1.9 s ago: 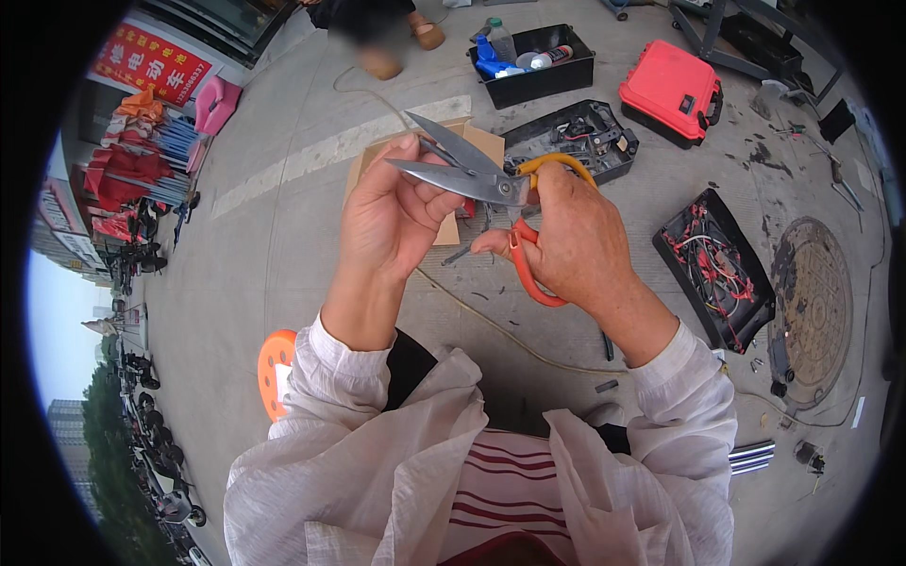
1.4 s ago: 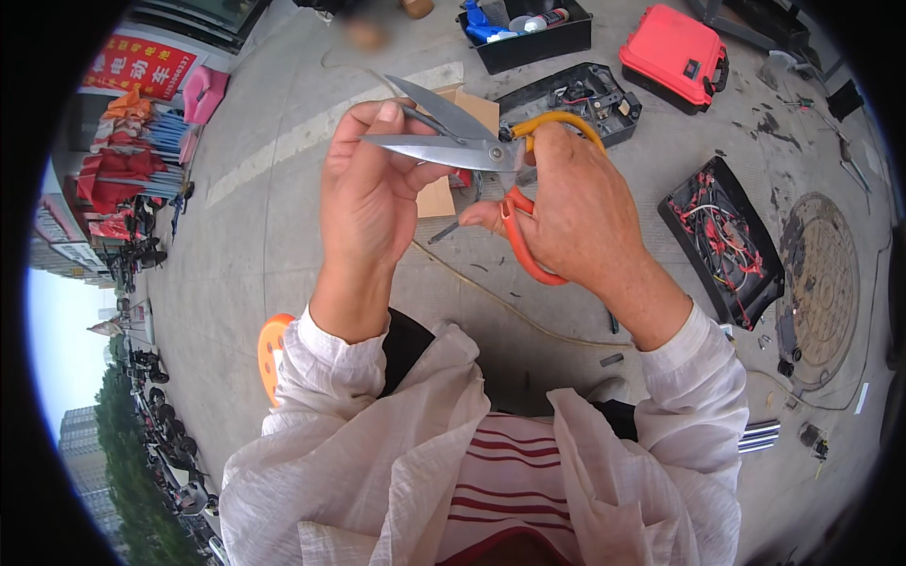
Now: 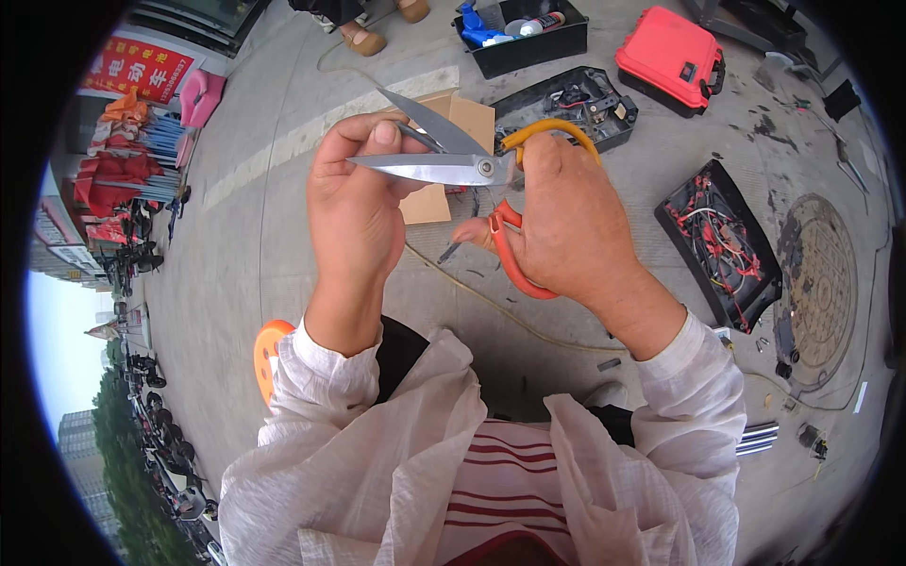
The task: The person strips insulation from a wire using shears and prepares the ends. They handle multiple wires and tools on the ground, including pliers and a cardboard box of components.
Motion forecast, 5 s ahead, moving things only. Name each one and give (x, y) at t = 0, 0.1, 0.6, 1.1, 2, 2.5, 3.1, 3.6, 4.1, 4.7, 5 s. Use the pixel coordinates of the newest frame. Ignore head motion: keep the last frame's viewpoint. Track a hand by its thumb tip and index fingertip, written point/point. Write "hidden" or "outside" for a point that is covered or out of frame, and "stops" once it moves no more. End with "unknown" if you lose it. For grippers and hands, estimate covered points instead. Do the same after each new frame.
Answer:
short black wire: (432, 144) (432, 146) (468, 199) (467, 195) (474, 193) stops
left hand: (378, 126)/(394, 123) (380, 128)/(392, 129) (380, 130)/(396, 131) (385, 131)/(400, 123) (441, 160)/(441, 137) (408, 141)/(400, 125) (415, 142)/(412, 129) (421, 144)/(419, 132) (419, 141)/(420, 128) stops
right hand: (459, 247)/(535, 174) (462, 247)/(532, 170) (461, 248)/(532, 185) (464, 239)/(534, 183) (464, 237)/(539, 181) (462, 239)/(538, 185) (465, 239)/(536, 180) (465, 234)/(535, 179) (461, 235)/(534, 186) (467, 233)/(535, 183) (463, 237)/(539, 193)

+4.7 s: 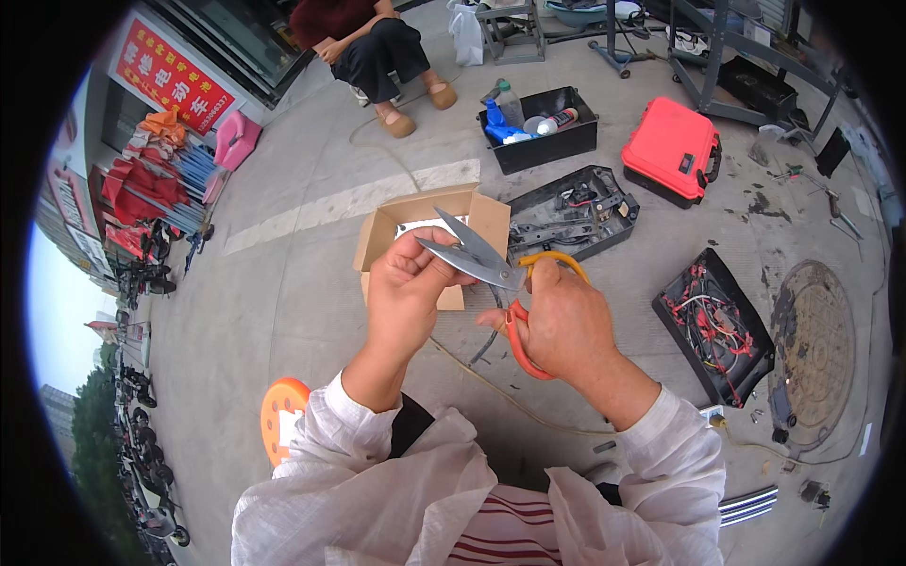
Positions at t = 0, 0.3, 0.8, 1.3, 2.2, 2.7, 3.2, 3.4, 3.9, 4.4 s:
shears with orange and yellow handles: (511, 279) (513, 282) (512, 281) (541, 255) (553, 254) (533, 274) (583, 229) (561, 242) (648, 221) (747, 229)
short black wire: (494, 293) (495, 295) (493, 295) (494, 295) (498, 280) (501, 265) (472, 288) (467, 292) (413, 284) (409, 294)
black insulation strip: hidden hidden hidden hidden hidden hidden (500, 280) (495, 283) (571, 280) hidden
left hand: (454, 250)/(456, 239) (454, 251)/(458, 237) (451, 249)/(456, 238) (469, 264)/(472, 253) (492, 274)/(488, 271) (489, 256)/(488, 256) (454, 236)/(463, 238) (454, 235)/(460, 239) (374, 220)/(375, 224) (413, 229)/(432, 228)
right hand: (483, 326)/(541, 287) (480, 329)/(545, 296) (484, 327)/(541, 299) (497, 303)/(503, 299) (509, 283)/(518, 274) (517, 278)/(521, 272) (544, 245)/(531, 246) (531, 248)/(514, 253) (619, 218)/(612, 230) (728, 207)/(717, 198)

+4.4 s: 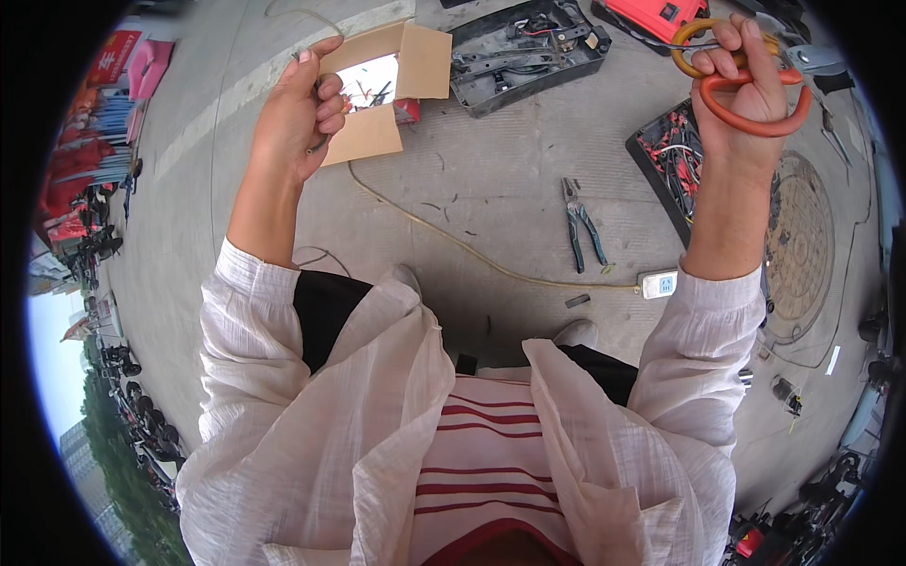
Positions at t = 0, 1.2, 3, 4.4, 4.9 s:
shears with orange and yellow handles: (776, 68) (776, 67) (514, 46) (577, 14) (527, 38)
short black wire: (317, 134) (390, 100) (412, 54) (475, 84) (433, 43)
left hand: (311, 53)/(341, 50) (391, 84)/(402, 104) (411, 40)/(418, 40) (455, 117)/(477, 97) (435, 72)/(453, 67)
right hand: (753, 34)/(736, 21) (740, 37)/(723, 48) (479, 70)/(508, 63) (527, 30)/(515, 28) (485, 77)/(531, 38)

